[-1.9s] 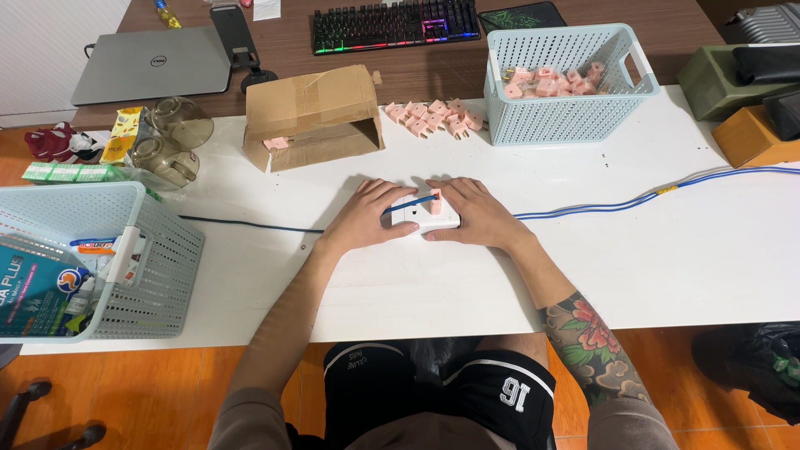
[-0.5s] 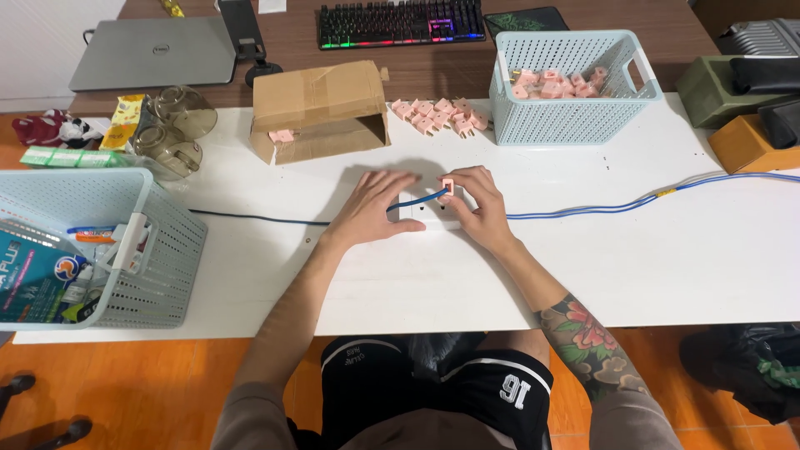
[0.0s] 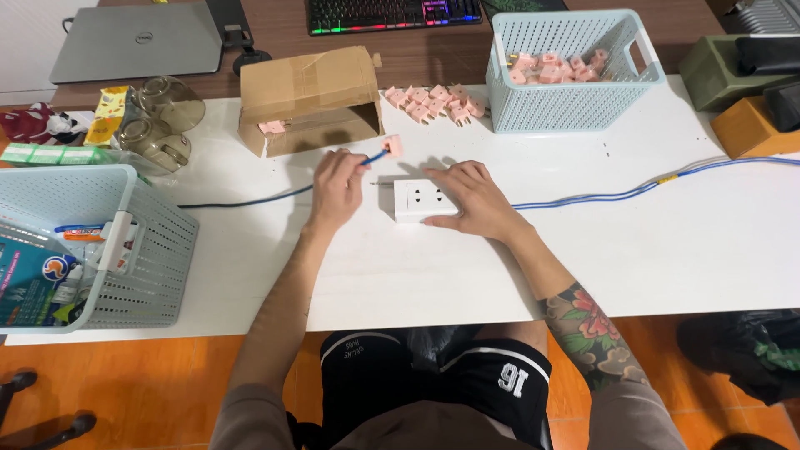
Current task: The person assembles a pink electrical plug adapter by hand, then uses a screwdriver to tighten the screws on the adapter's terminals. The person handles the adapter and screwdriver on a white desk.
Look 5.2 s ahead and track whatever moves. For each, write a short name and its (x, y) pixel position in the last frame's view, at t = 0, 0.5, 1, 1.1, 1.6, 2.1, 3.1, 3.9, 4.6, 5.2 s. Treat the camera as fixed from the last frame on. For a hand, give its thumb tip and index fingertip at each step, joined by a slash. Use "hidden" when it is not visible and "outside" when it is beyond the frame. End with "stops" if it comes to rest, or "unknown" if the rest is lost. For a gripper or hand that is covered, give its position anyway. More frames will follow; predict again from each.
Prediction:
pink plug on blue cord: (392, 146) (381, 143) (404, 161) (412, 166) (412, 174) (388, 162) (413, 193) (420, 205) stops
white power socket block: (425, 199) (451, 135) stops
clear-handled tester screwdriver: (385, 183) (385, 183) (385, 183) (385, 183) (396, 176) (404, 170) (453, 134) (431, 139) (418, 152) (413, 161)
dark blue plug cord: (275, 198) (272, 193) (274, 190) (275, 192) (277, 193) (272, 182) (285, 187) stops
left hand: (366, 167)/(370, 167) (352, 158)/(360, 159) (379, 168)/(380, 170) (384, 171)/(385, 174) (382, 181)/(381, 181) (383, 171)/(388, 146) (406, 195)/(414, 184) (419, 215)/(408, 199) (425, 213)/(419, 193) (424, 215)/(420, 204)
right hand: (426, 223)/(427, 171) (446, 152)/(455, 117) (417, 178)/(427, 126) (409, 184)/(414, 141) (405, 184)/(417, 173) (409, 196)/(416, 173) (450, 153)/(458, 119) (434, 171)/(437, 133) (421, 188)/(424, 160) (418, 190)/(414, 167)

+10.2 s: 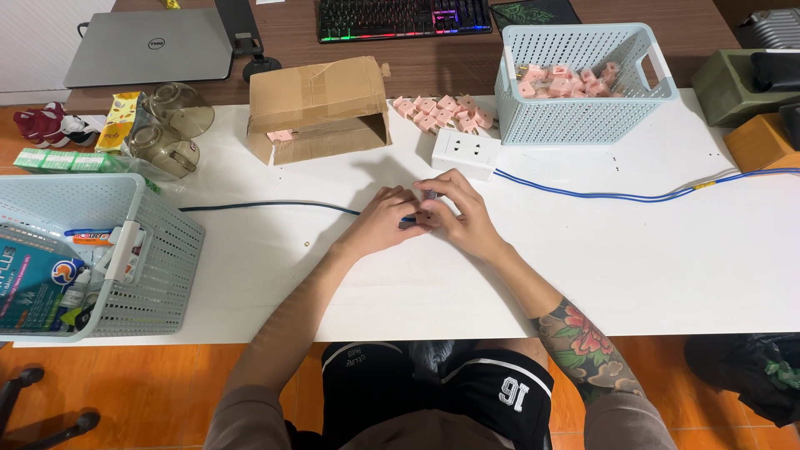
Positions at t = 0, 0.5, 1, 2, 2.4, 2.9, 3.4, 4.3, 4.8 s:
pink plug on blue cord: (425, 219) (422, 219) (425, 210) (386, 174) (390, 176) (414, 200) (419, 216) (421, 221) (422, 221)
clear-handled tester screwdriver: (430, 198) (429, 198) (473, 159) (439, 225) (434, 211) (443, 205) (445, 218) (471, 193) (468, 185)
left hand: (428, 230)/(422, 216) (428, 231)/(421, 216) (417, 208)/(427, 196) (373, 166)/(376, 153) (377, 170)/(381, 160) (402, 193)/(410, 180) (417, 225)/(420, 193) (423, 230)/(426, 214) (426, 232)/(427, 218)
right hand: (427, 202)/(419, 183) (425, 203)/(416, 183) (470, 170)/(472, 140) (413, 229)/(405, 219) (407, 212)/(401, 204) (415, 214)/(417, 185) (421, 229)/(422, 209) (449, 192)/(453, 185) (454, 189)/(450, 175)

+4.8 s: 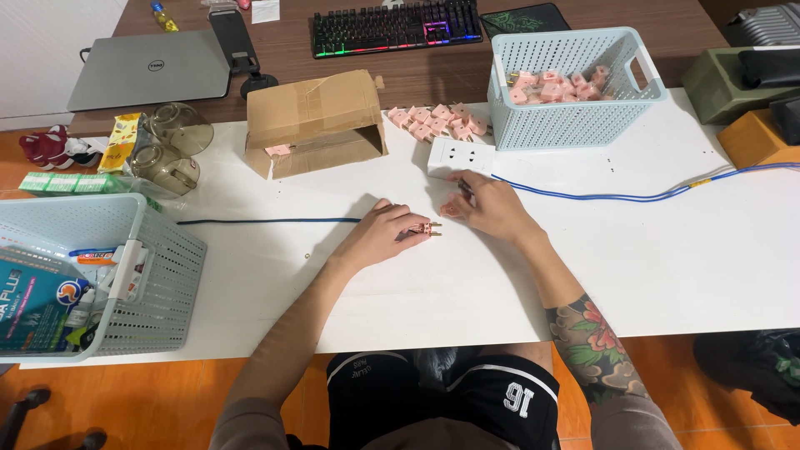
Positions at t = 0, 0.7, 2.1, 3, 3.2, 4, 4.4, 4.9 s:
clear-handled tester screwdriver: (466, 191) (447, 185) (439, 194) (435, 200) stops
right hand: (453, 197)/(448, 183) (447, 181)/(443, 157) (433, 196)/(437, 177) (436, 195)/(429, 177) (429, 201)/(426, 178) stops

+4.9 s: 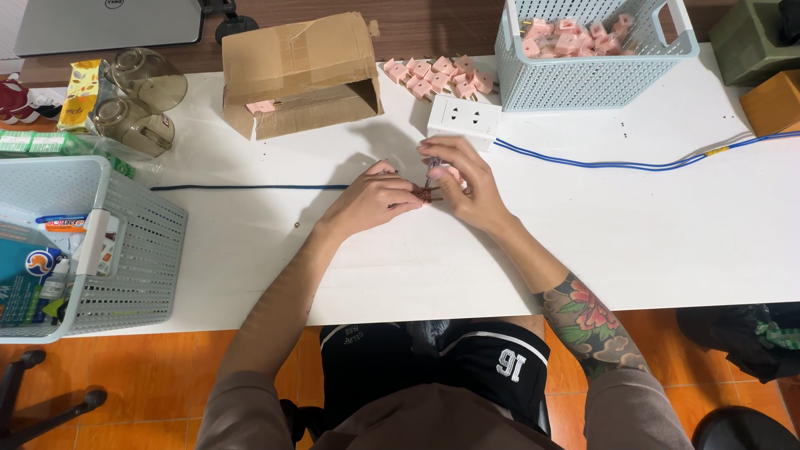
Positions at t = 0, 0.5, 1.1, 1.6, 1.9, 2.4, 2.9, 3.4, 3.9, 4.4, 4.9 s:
right hand: (429, 170)/(422, 148) (433, 166)/(424, 146) (436, 165)/(426, 142) (433, 166)/(425, 143) (435, 168)/(425, 144) (430, 170)/(424, 146) (435, 164)/(436, 134) (425, 176)/(429, 147) (425, 179)/(427, 153) stops

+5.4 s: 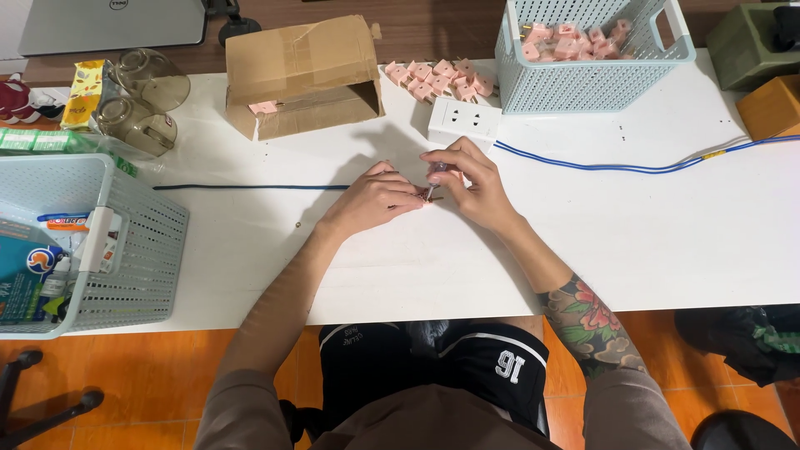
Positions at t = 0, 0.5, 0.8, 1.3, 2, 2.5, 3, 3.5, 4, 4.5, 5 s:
clear-handled tester screwdriver: (436, 177) (435, 179) (435, 179) (436, 180) (435, 181) (434, 178) (459, 181) (452, 186) (449, 191) (447, 194) (448, 185)
left hand: (423, 207)/(421, 209) (422, 206)/(423, 207) (421, 206)/(423, 206) (422, 207)/(422, 208) (422, 206)/(421, 208) (422, 206)/(420, 208) (422, 205)/(421, 206) (419, 206)/(415, 194) (420, 207)/(418, 192) stops
right hand: (431, 176)/(424, 154) (431, 178)/(421, 160) (434, 177)/(423, 161) (435, 175)/(421, 160) (432, 179)/(422, 166) (428, 183)/(419, 163) (433, 184)/(440, 182) (426, 195)/(435, 191) (427, 201)/(433, 198) (428, 201)/(432, 202) (430, 191)/(431, 189)

